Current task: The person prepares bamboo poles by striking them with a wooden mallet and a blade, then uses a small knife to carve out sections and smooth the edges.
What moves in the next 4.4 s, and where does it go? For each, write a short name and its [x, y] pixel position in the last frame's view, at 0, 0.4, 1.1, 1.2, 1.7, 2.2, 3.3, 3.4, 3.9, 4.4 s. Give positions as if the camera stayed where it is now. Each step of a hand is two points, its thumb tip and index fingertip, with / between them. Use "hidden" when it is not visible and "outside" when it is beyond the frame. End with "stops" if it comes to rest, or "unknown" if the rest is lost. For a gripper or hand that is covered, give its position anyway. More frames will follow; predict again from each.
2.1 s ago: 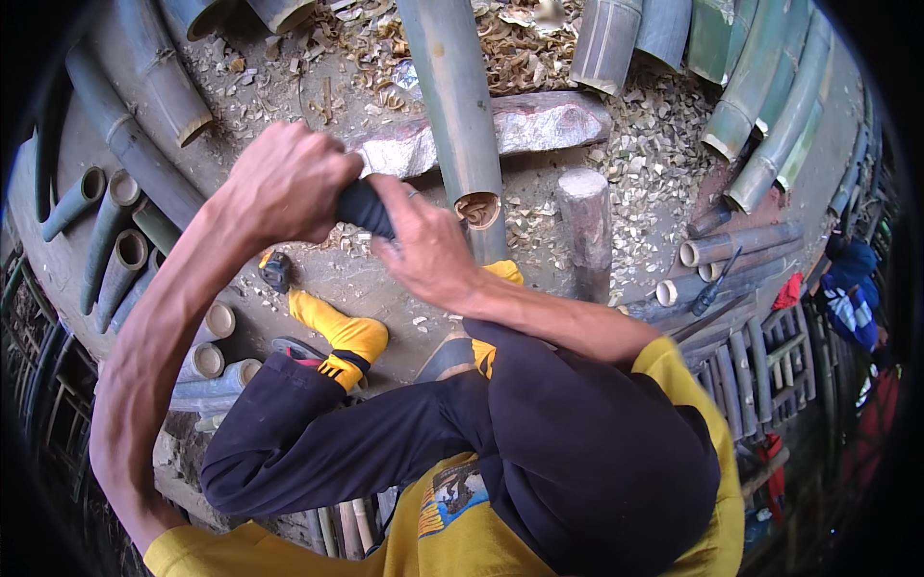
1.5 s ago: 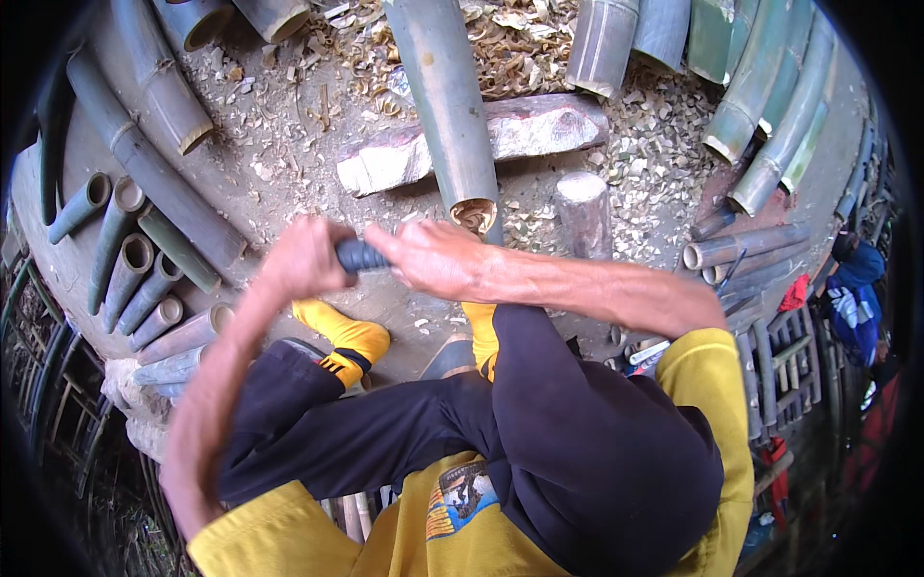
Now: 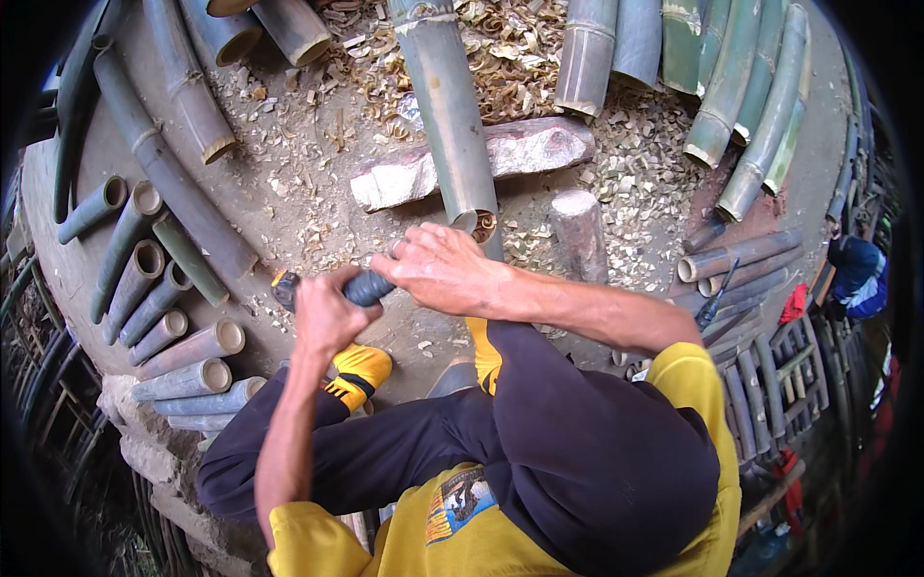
curved knife with dark wrapped handle: [385, 278] [408, 219] [425, 290] [395, 272] [405, 288] [548, 256] [492, 282] [516, 275] [647, 150] [608, 191]
short green bamboo tube: [191, 260] [191, 260] [191, 260] [191, 260] [191, 260] [191, 260] [191, 260] [191, 260] [185, 267] [223, 281]
left hand: [371, 303]/[365, 279] [348, 202]/[353, 188] [417, 323]/[407, 303] [371, 288]/[365, 272] [392, 325]/[377, 313] [527, 244]/[551, 228] [495, 247]/[503, 267] [517, 248]/[521, 269] [227, 277]/[203, 287] [280, 272]/[289, 256]
right hand: [406, 272]/[392, 261] [405, 231]/[404, 202] [436, 291]/[424, 284] [419, 264]/[403, 253] [443, 300]/[426, 251] [580, 268]/[541, 231] [496, 303]/[494, 260] [519, 299]/[516, 256] [630, 180]/[648, 170] [584, 249]/[594, 216]

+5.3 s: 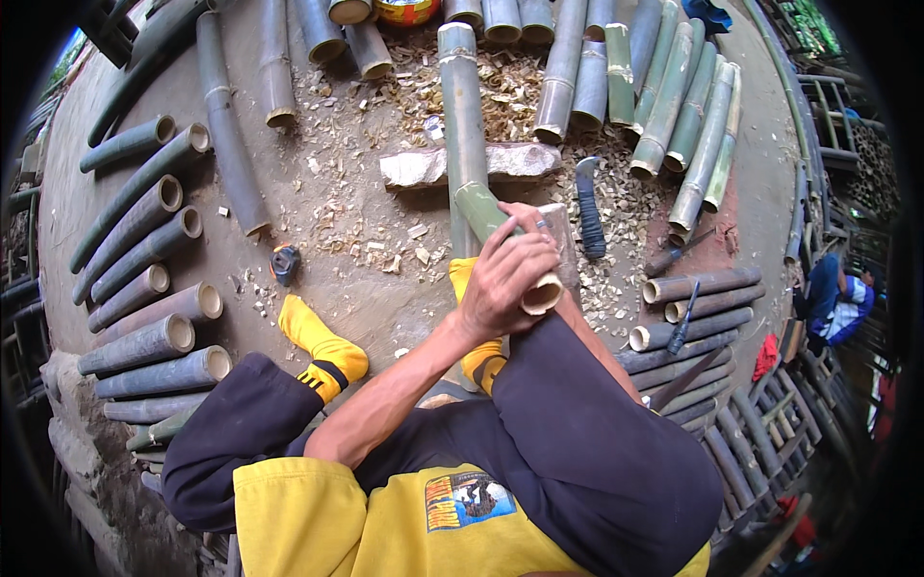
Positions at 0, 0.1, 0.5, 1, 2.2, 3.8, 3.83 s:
curved knife with dark wrapped handle: [589, 209] [589, 209] [589, 209] [589, 209] [591, 208] [525, 266] [524, 262]
short green bamboo tube: [504, 239] [496, 224] [477, 209] [477, 181] [492, 210] [306, 193] [306, 193]
left hand: [552, 289]/[557, 257] [555, 264]/[551, 231] [564, 231]/[547, 199] [544, 210]/[528, 165] [548, 247]/[534, 214] [518, 235]/[521, 251] [517, 234]/[521, 250]
right hand: [501, 246]/[507, 207] [496, 241]/[503, 200] [507, 236]/[504, 196] [621, 106]/[607, 68] [588, 243]/[605, 233] [534, 287]/[519, 239] [536, 286]/[520, 238]

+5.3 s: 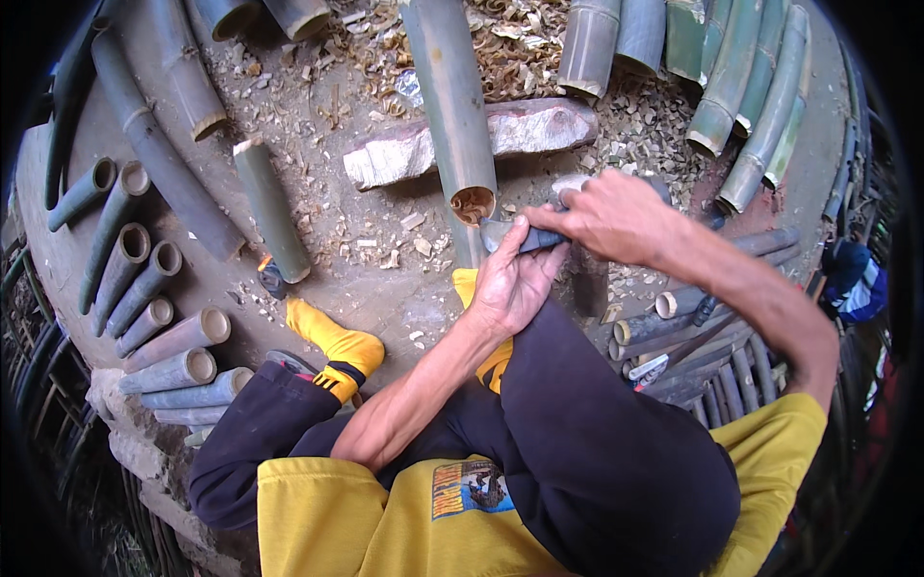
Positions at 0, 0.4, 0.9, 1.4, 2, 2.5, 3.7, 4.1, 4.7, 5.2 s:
curved knife with dark wrapped handle: [553, 234] [517, 269] [456, 169] [376, 229] [467, 301] [379, 239] [451, 303] [415, 276] [433, 183] [405, 200]
left hand: [521, 214]/[548, 214] [502, 243]/[518, 255] [456, 271]/[431, 226] [322, 231]/[330, 210] [471, 341]/[457, 314] [329, 246]/[337, 232] [452, 343]/[439, 317] [397, 308]/[388, 283] [377, 163]/[375, 155] [340, 192]/[346, 184]
right hand: [575, 227]/[534, 204] [524, 296]/[505, 253] [504, 239]/[540, 143] [380, 256]/[367, 208] [481, 315]/[454, 306] [398, 256]/[377, 223] [456, 310]/[442, 303] [417, 285]/[410, 278] [428, 201]/[417, 168] [415, 213]/[397, 172]

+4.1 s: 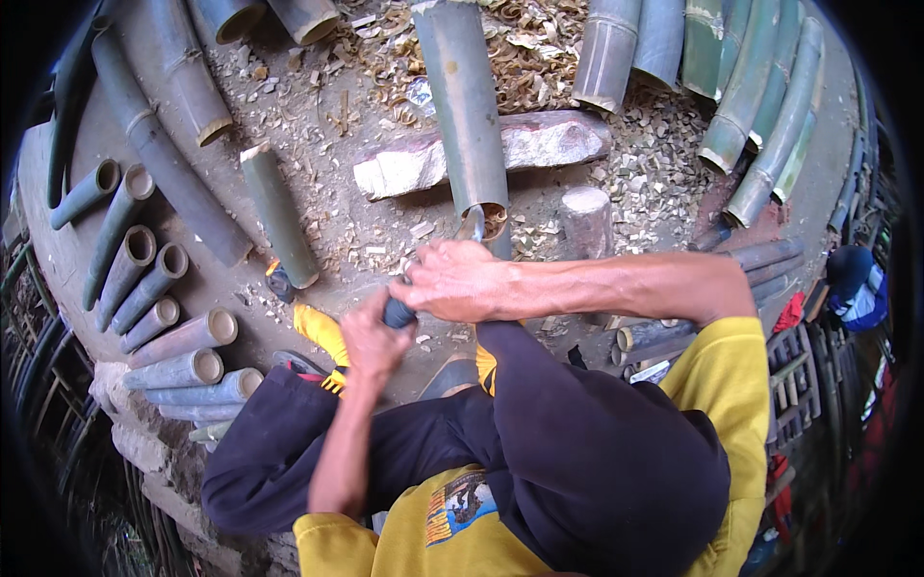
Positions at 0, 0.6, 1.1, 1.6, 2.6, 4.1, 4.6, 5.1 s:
curved knife with dark wrapped handle: [424, 284] [445, 196] [416, 215] [442, 307] [399, 247] [551, 221] [601, 259] [658, 187]
short green bamboo tube: [280, 216] [280, 216] [280, 216] [280, 216] [280, 216] [280, 216] [280, 216] [356, 260]
left hand: [406, 315]/[397, 290] [388, 174]/[386, 166] [351, 205]/[357, 197] [440, 347]/[429, 321] [367, 286]/[357, 274] [493, 216]/[530, 205] [362, 236]/[335, 223] [383, 251]/[381, 211]
right hand: [427, 294]/[419, 287] [441, 215]/[430, 183] [428, 228]/[410, 188] [447, 311]/[446, 300] [432, 256]/[412, 238] [555, 244]/[533, 210] [596, 272]/[599, 236] [482, 286]/[487, 221]

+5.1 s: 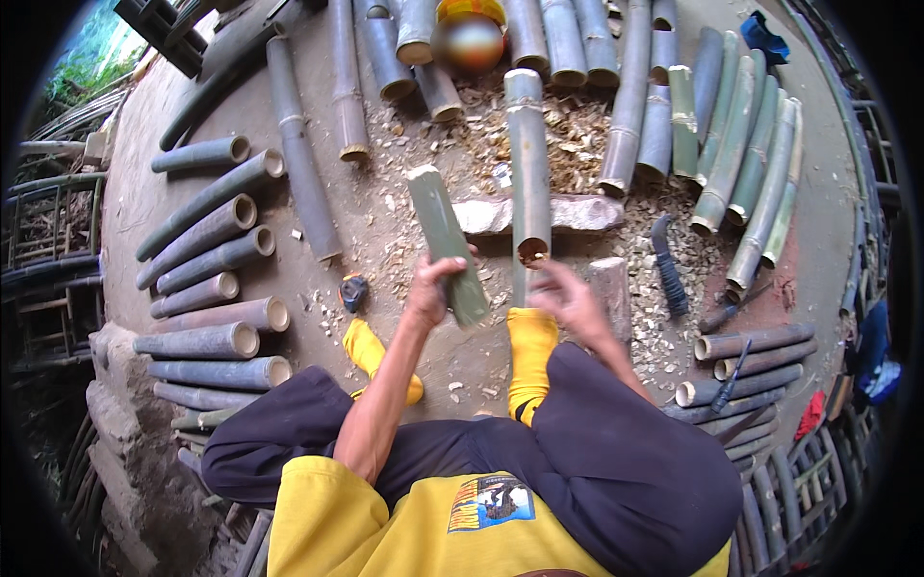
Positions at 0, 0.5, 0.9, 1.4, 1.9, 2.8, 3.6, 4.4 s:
curved knife with dark wrapped handle: [667, 267] [667, 267] [667, 267] [667, 267] [667, 267] [667, 267] [668, 266] [642, 246]
short green bamboo tube: [446, 245] [493, 257] [513, 251] [557, 311] [556, 273] [551, 276] [549, 274] [482, 271]
left hand: [459, 262]/[462, 241] [482, 211]/[499, 208] [514, 194]/[523, 180] [603, 348]/[597, 327] [591, 278]/[579, 245] [553, 314]/[549, 236] [600, 296]/[594, 269] [434, 212]/[484, 233]
right hand: [528, 301]/[537, 262] [532, 330]/[501, 316] [534, 341]/[523, 301] [548, 281]/[559, 252] [583, 254]/[585, 228] [654, 299]/[678, 278] [662, 283]/[676, 260] [627, 253]/[644, 234]

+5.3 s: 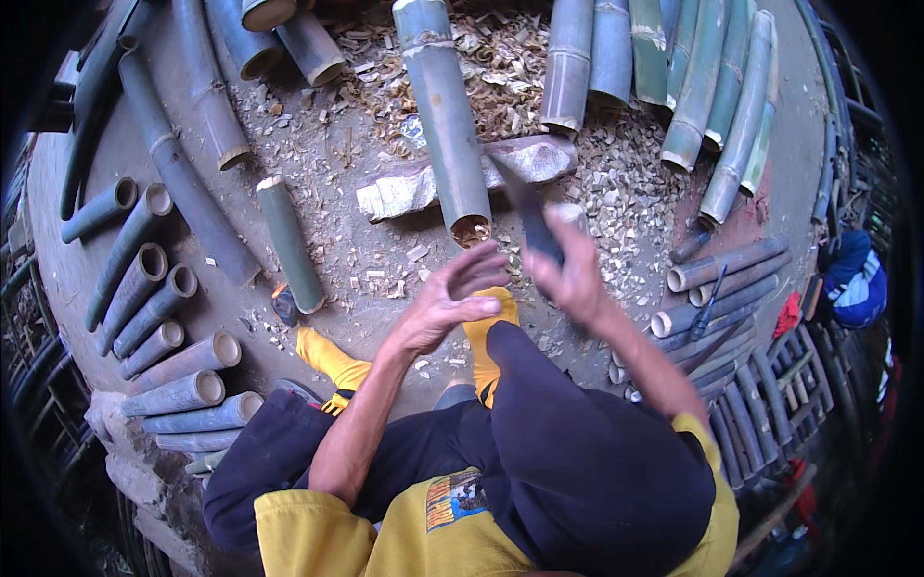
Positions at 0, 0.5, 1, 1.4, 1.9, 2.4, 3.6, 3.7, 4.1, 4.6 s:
curved knife with dark wrapped handle: [536, 224] [531, 251] [531, 239] [535, 217] [532, 234] [530, 243] [404, 210] [389, 217] [382, 251] [451, 301]
left hand: [498, 306]/[495, 247] [511, 238]/[523, 247] [501, 226]/[512, 225] [487, 226]/[500, 214] [497, 222]/[511, 218] [548, 306]/[526, 259] [351, 206]/[360, 196] [342, 207]/[356, 197] [353, 277]/[356, 258] [478, 338]/[464, 316]
right hand: [527, 264]/[525, 200] [542, 268]/[520, 228] [533, 247]/[526, 228] [525, 219]/[522, 208] [536, 236]/[533, 221] [544, 269]/[552, 223] [397, 234]/[394, 196] [384, 237]/[387, 194] [401, 275]/[385, 249] [485, 322]/[449, 298]

